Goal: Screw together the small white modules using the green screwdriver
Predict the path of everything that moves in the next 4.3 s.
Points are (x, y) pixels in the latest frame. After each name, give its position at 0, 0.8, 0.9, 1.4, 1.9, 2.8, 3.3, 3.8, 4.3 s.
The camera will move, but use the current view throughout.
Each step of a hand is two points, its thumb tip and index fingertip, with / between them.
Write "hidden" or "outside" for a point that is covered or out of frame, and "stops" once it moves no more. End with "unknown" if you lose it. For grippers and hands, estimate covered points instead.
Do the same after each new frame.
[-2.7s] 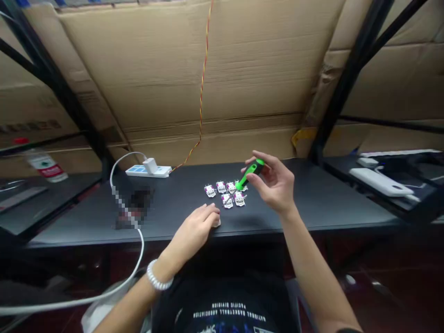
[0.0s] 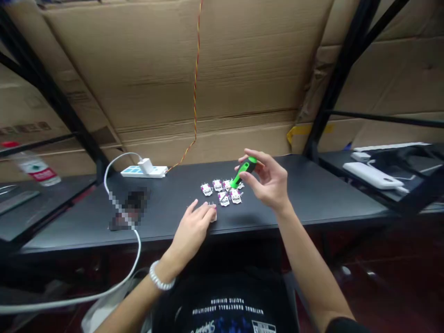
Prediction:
green and black screwdriver: (237, 179) (236, 179) (236, 179) (229, 186) (224, 189) (224, 191) (220, 189) (213, 186) (214, 187)
left hand: (205, 217)/(218, 212) (208, 215)/(217, 214) (208, 215)/(216, 213) (212, 215)/(217, 219) (214, 217)/(218, 220) stops
right hand: (239, 176)/(242, 152) (238, 176)/(242, 152) (238, 176)/(242, 152) (232, 180)/(236, 153) (226, 184)/(228, 156) (228, 187)/(229, 156) (222, 183)/(219, 153) (206, 179)/(202, 162) (215, 177)/(210, 160)

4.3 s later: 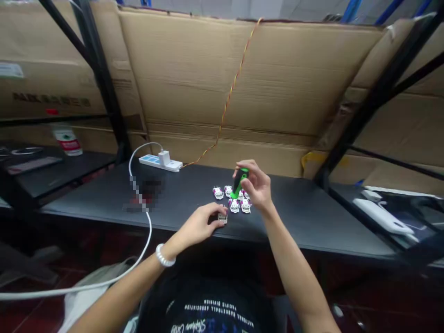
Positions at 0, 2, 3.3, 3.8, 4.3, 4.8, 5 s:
green and black screwdriver: (235, 191) (231, 188) (233, 189) (236, 185) (229, 179) (228, 173) (230, 177)
right hand: (238, 182)/(235, 165) (219, 178)/(222, 162) (233, 181)/(230, 167) (236, 188)/(236, 171) (226, 185)/(226, 166) (226, 182)/(224, 165) (226, 179)/(227, 164)

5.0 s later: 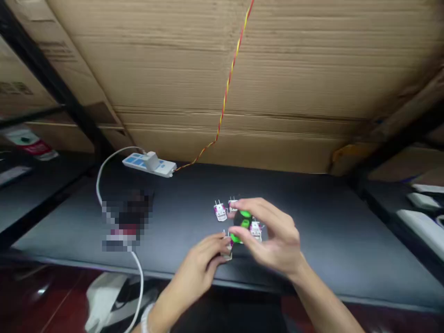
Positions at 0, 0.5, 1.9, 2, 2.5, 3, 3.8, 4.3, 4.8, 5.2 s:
green and black screwdriver: (237, 233) (236, 251) (242, 253) (240, 252) (234, 252) (242, 248) (268, 249) (299, 250) (295, 234) (287, 236)
small white and pink module: (227, 249) (226, 253) (226, 249) (227, 249) (227, 253) (227, 249) (214, 238) (202, 219) stops
small white and pink module: (241, 230) (241, 230) (241, 230) (241, 230) (241, 230) (241, 230) (241, 230) (241, 230) (240, 225) (233, 238)
left hand: (225, 256)/(233, 258) (225, 255)/(231, 255) (226, 251)/(230, 251) (226, 251)/(230, 251) (226, 255)/(227, 253) (224, 251)/(227, 249) (214, 240)/(217, 241) (201, 222)/(208, 219) (247, 260)/(254, 240) (235, 253)/(244, 236)
right hand: (231, 229)/(232, 210) (237, 239)/(226, 217) (236, 237)/(240, 216) (240, 241)/(237, 214) (219, 235)/(222, 213) (226, 228)/(235, 219) (269, 224)/(276, 212) (317, 229)/(315, 218) (322, 217)/(309, 204) (307, 217)/(298, 204)

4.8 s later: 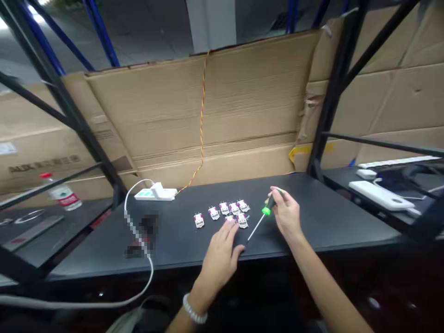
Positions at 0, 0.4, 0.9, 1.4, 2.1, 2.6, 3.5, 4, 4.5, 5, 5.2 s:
green and black screwdriver: (266, 211) (262, 214) (260, 214) (262, 213) (263, 214) (262, 214) (263, 217) (254, 232) (251, 245) (250, 248) (251, 249)
small white and pink module: (230, 220) (227, 232) (220, 237) (220, 239) (220, 239) (220, 239) (222, 233) (224, 233) (221, 233) stops
left hand: (240, 246)/(242, 228) (230, 242)/(234, 226) (219, 242)/(224, 233) (230, 220)/(239, 224) (227, 221)/(235, 226) (227, 223)/(231, 226) (223, 239)/(226, 230) (223, 240)/(229, 227) (226, 240)/(228, 232) stops
right hand: (273, 190)/(271, 188) (265, 193)/(264, 190) (264, 193)/(262, 190) (267, 192)/(264, 190) (266, 192)/(264, 190) (266, 193)/(264, 190) (265, 194)/(260, 192) (245, 205)/(240, 204) (231, 225)/(228, 222) (232, 228)/(228, 229) (231, 229)/(227, 230)

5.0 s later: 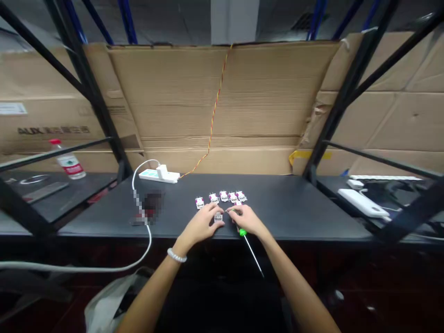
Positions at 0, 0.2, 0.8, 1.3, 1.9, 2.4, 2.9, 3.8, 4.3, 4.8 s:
left hand: (224, 222)/(225, 215) (224, 222)/(224, 216) (229, 220)/(230, 214) (225, 219)/(229, 215) (222, 211)/(226, 216) (225, 211)/(229, 212) (221, 211)/(228, 215) (222, 211)/(226, 214) (218, 214)/(226, 218) (217, 215)/(224, 219)
right hand: (229, 213)/(225, 214) (228, 214)/(224, 215) (232, 206)/(229, 209) (235, 204)/(231, 207) (236, 203)/(231, 206) (238, 202)/(235, 205) (238, 202)/(234, 205) (225, 210)/(224, 217) (222, 213)/(224, 218) (222, 214)/(226, 222)

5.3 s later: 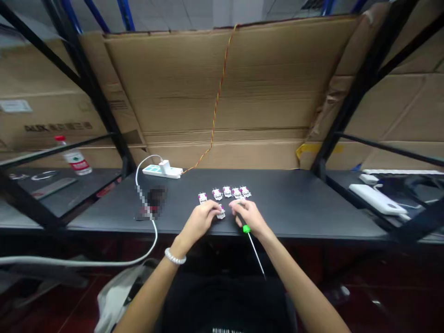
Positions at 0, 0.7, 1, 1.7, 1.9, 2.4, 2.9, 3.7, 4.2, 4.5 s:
green and black screwdriver: (246, 228) (249, 225) (249, 223) (252, 198) (251, 199) (250, 200) (249, 201) (234, 199) stops
small white and pink module: (221, 213) (220, 211) (221, 211) (231, 218) stops
left hand: (218, 210)/(221, 214) (216, 211)/(219, 215) (218, 212)/(220, 216) (231, 222)/(232, 224) (231, 223)/(232, 224) (232, 223)/(232, 225) (231, 224)/(232, 225) (232, 223)/(233, 225) (228, 224)/(230, 226) (227, 224)/(234, 223)
right hand: (229, 204)/(231, 209) (236, 196)/(236, 202) (238, 195)/(235, 201) (256, 186)/(260, 177) (254, 188)/(258, 177) (253, 190)/(258, 178) (251, 190)/(257, 178) (226, 195)/(231, 176) (229, 194)/(232, 175) (228, 192)/(229, 176)

